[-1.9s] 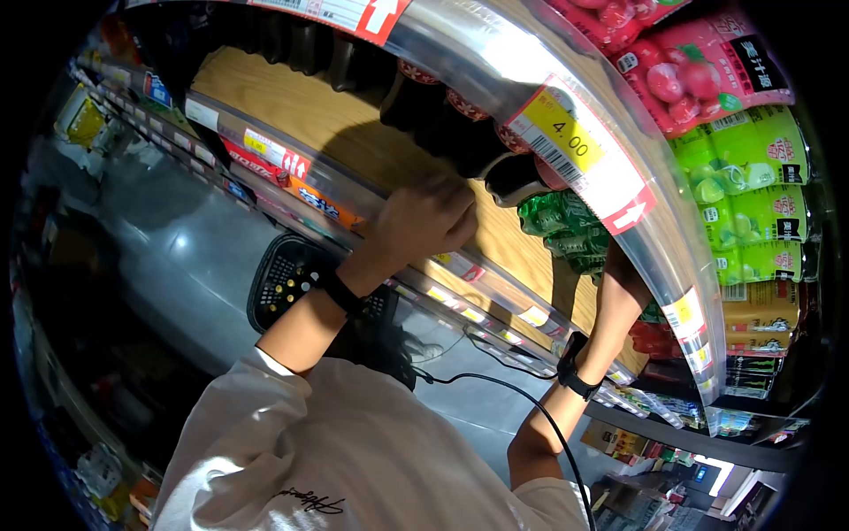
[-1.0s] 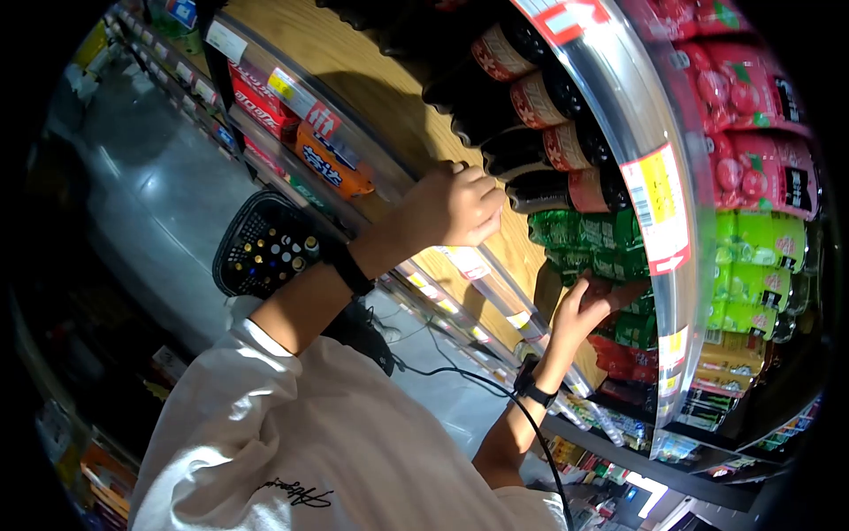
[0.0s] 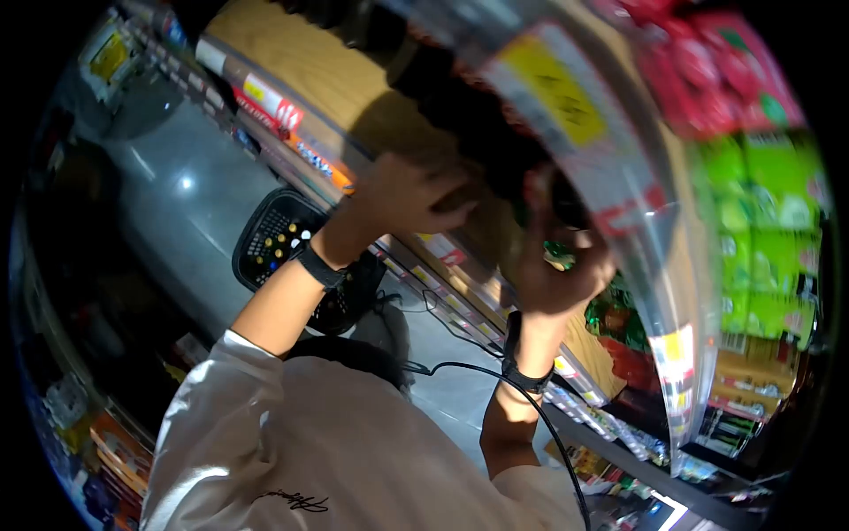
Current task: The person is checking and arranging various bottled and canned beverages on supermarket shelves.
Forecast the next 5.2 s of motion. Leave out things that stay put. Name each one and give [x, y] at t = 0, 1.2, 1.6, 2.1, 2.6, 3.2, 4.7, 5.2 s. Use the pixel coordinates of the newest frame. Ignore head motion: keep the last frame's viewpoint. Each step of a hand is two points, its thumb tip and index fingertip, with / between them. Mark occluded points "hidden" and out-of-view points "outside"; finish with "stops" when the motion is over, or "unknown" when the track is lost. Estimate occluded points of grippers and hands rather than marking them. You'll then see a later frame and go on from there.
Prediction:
dark soda bottle with yellow cap: [550, 199] [418, 352] [457, 346] [530, 219] [528, 178] [516, 172] hidden [434, 130]
dark soda bottle with yellow cap: [487, 124] [487, 124] [487, 124] [487, 124] [487, 124] [487, 124] [492, 161] [402, 270]
left hand: [466, 203]/[462, 180] [346, 378]/[362, 319] [376, 321]/[397, 281] [302, 289]/[309, 265] [291, 281]/[298, 257] [294, 281]/[298, 262] [295, 287]/[300, 266] [323, 272]/[327, 179]
right hand: [538, 213]/[558, 198] [393, 368]/[516, 319] [423, 336]/[503, 343] [504, 222]/[578, 214] [520, 180]/[542, 189] [540, 176]/[563, 180] [460, 166]/[491, 133] [365, 273]/[394, 269]

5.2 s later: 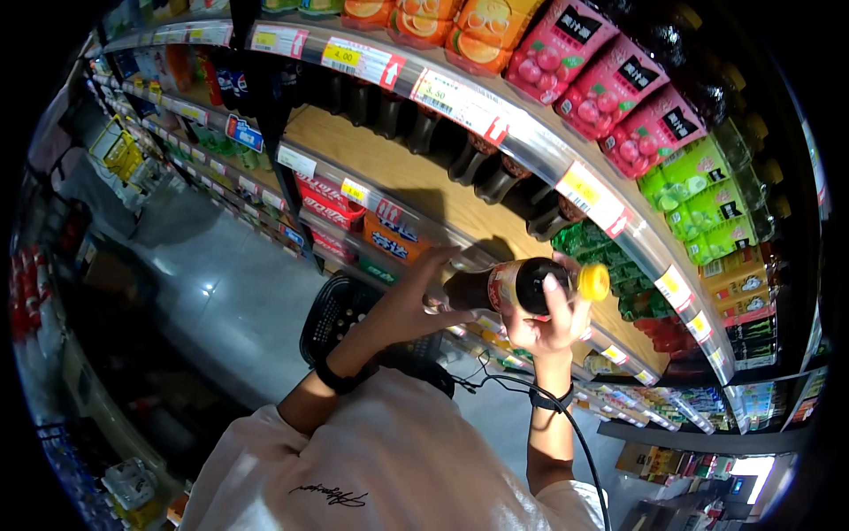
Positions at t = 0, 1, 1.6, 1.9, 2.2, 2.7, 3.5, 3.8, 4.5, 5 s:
dark soda bottle with yellow cap: [520, 287] [532, 280] [533, 212] [533, 199] [535, 201] [533, 196] hidden hidden hidden [534, 196]
dark soda bottle with yellow cap: [504, 178] [504, 178] [504, 178] [504, 178] [504, 178] [504, 178] [504, 173] [502, 173] [507, 189] [504, 255]
left hand: [464, 305]/[455, 248] [455, 321]/[456, 288] [416, 311]/[406, 292] [412, 312]/[407, 291] [410, 314]/[408, 292] [415, 323]/[411, 303] [415, 328]/[417, 304] [412, 327]/[412, 302] [418, 334]/[418, 310] [429, 318]/[431, 276]
right hand: [506, 290]/[541, 270] [503, 297]/[542, 273] [524, 218]/[548, 194] [532, 208]/[555, 192] [532, 208]/[559, 189] [529, 199]/[552, 179] [503, 179]/[524, 158] [500, 183]/[520, 168] [496, 200]/[514, 165] [481, 268]/[524, 264]

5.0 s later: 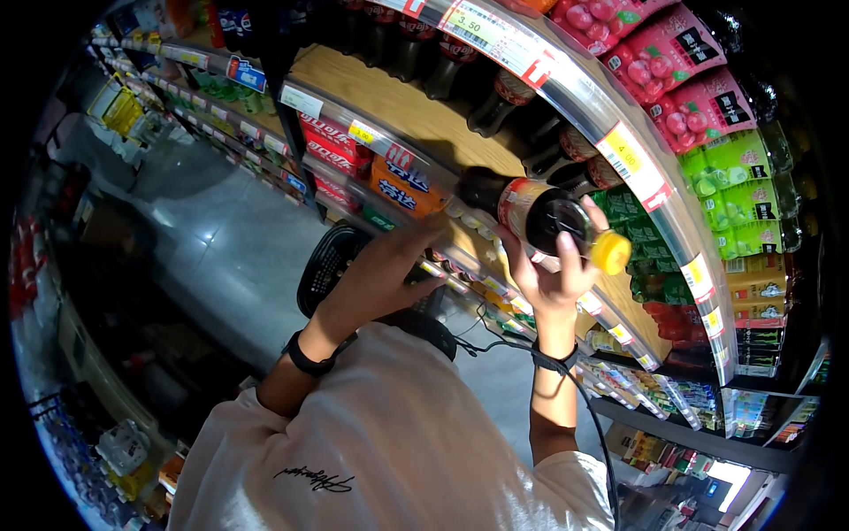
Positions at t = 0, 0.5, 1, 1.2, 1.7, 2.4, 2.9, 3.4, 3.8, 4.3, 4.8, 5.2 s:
dark soda bottle with yellow cap: [535, 214] [523, 255] [526, 195] [525, 160] [529, 133] [530, 135] [531, 131] [524, 133] stops
left hand: [438, 276]/[443, 230] [486, 281]/[498, 222] [513, 188]/[526, 147] [517, 169]/[526, 135] [533, 160]/[518, 120] [530, 155]/[509, 120] [522, 155]/[510, 125] [520, 152]/[513, 126] [521, 156]/[513, 143] [496, 82]/[486, 48] [490, 52]/[490, 32] [451, 101]/[460, 88]
right hand: [502, 225]/[558, 227] [487, 270]/[539, 244] [534, 310]/[534, 308] [535, 329]/[533, 321] [532, 335]/[530, 326] [524, 331]/[522, 323] [517, 331]/[514, 325] [478, 386]/[475, 378] [486, 412]/[483, 403] [503, 426]/[500, 420] [467, 417]/[467, 410] [431, 403]/[431, 394]

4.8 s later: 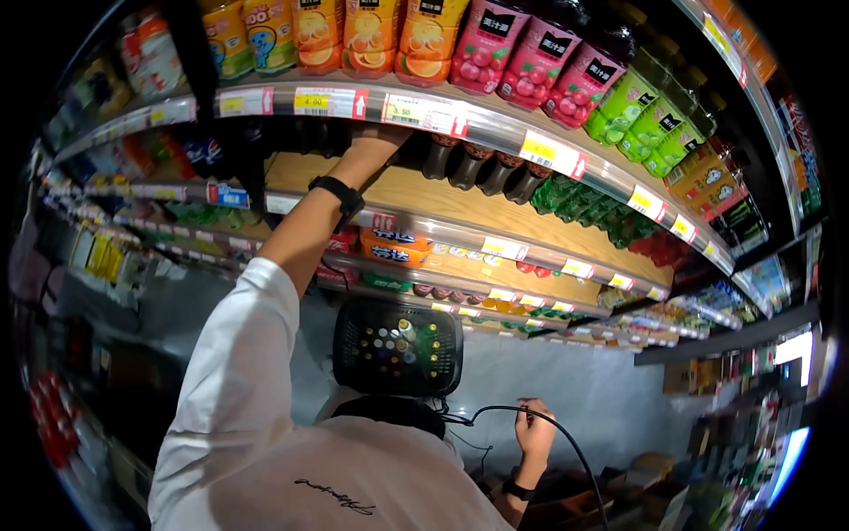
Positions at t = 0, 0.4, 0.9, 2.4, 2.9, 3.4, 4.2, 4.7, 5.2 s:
dark soda bottle with yellow cap: [398, 147] [400, 148] [368, 203] [389, 155] [387, 150] [382, 156] hidden hidden hidden
orange juice bottle: [430, 40] [430, 40] [430, 40] [430, 40] [430, 40] [430, 40] [430, 40] [432, 6] [501, 2]
left hand: [416, 112]/[409, 95] [404, 163]/[406, 151] [406, 226]/[393, 187] [410, 131]/[403, 116] [394, 159]/[395, 129] [381, 163]/[369, 142] [384, 160]/[374, 166] [382, 157]/[373, 161] [421, 212]/[399, 164]
right hand: [523, 405]/[521, 401] [488, 403]/[485, 395] [444, 318]/[467, 281] [520, 386]/[529, 373] [518, 383]/[526, 366] [507, 361]/[514, 340] [429, 2]/outside outside unknown

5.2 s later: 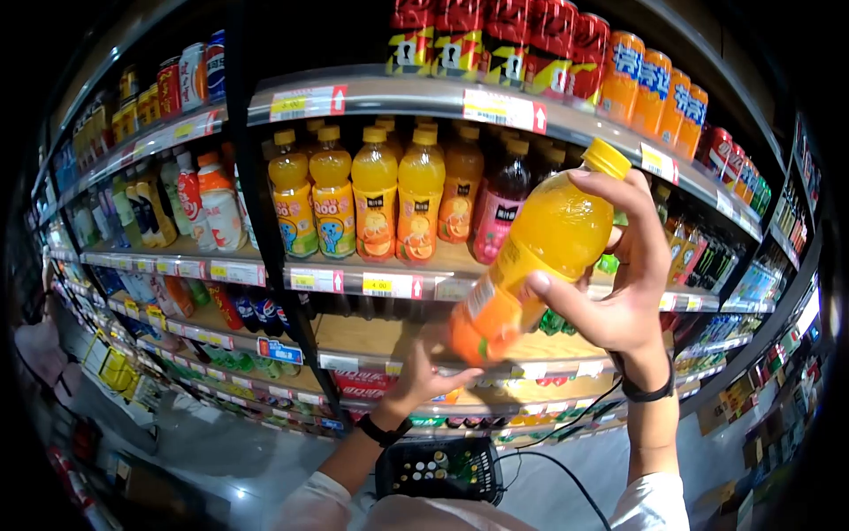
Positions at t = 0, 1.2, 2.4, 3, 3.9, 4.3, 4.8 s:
orange juice bottle: [537, 255] [469, 198] stops
orange juice bottle: [421, 195] [421, 195] [418, 179] [446, 202] [423, 201] [414, 194] [424, 186]
left hand: [475, 362]/[454, 330] [436, 236]/[426, 195] [441, 238]/[422, 206] [453, 266]/[406, 219] [425, 253]/[405, 219] [421, 257]/[411, 220] [433, 261]/[419, 236]
right hand: [537, 267]/[574, 169] [461, 214]/[460, 165] [406, 186]/[409, 139] [443, 199]/[446, 148] [421, 201]/[422, 168] [410, 184]/[412, 158] [357, 195]/[359, 145]

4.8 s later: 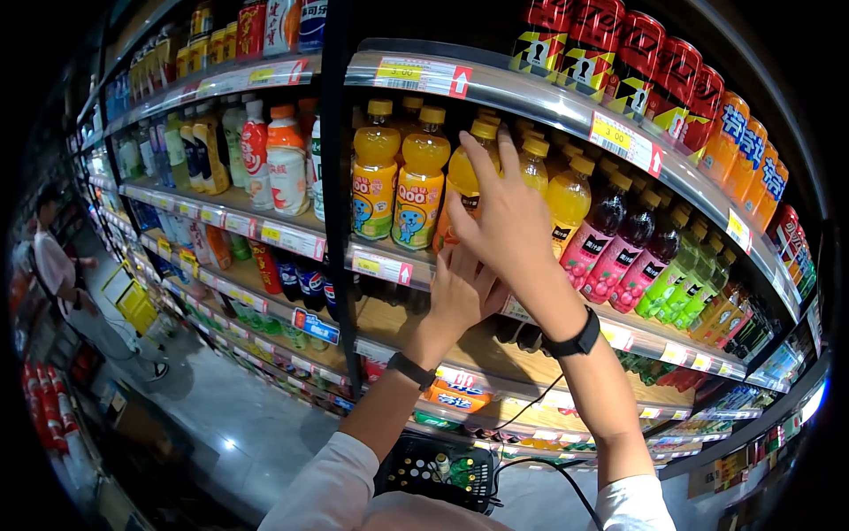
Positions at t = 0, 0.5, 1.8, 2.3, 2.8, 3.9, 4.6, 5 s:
orange juice bottle: [470, 179] [460, 209] [480, 232] [458, 200] [464, 195] [463, 191] [466, 205] [466, 205]
left hand: [511, 276]/[505, 248] [501, 267]/[464, 240] [492, 275]/[440, 239] [483, 232]/[444, 207] [483, 233]/[428, 195] [475, 232]/[449, 198] [471, 250]/[450, 223] [514, 385]/[512, 364]
right hand: [456, 191]/[468, 137] [453, 238]/[435, 196] [563, 384]/[570, 358] [532, 514]/[538, 515] [491, 522]/[492, 524] outside outside [633, 448]/[637, 443]

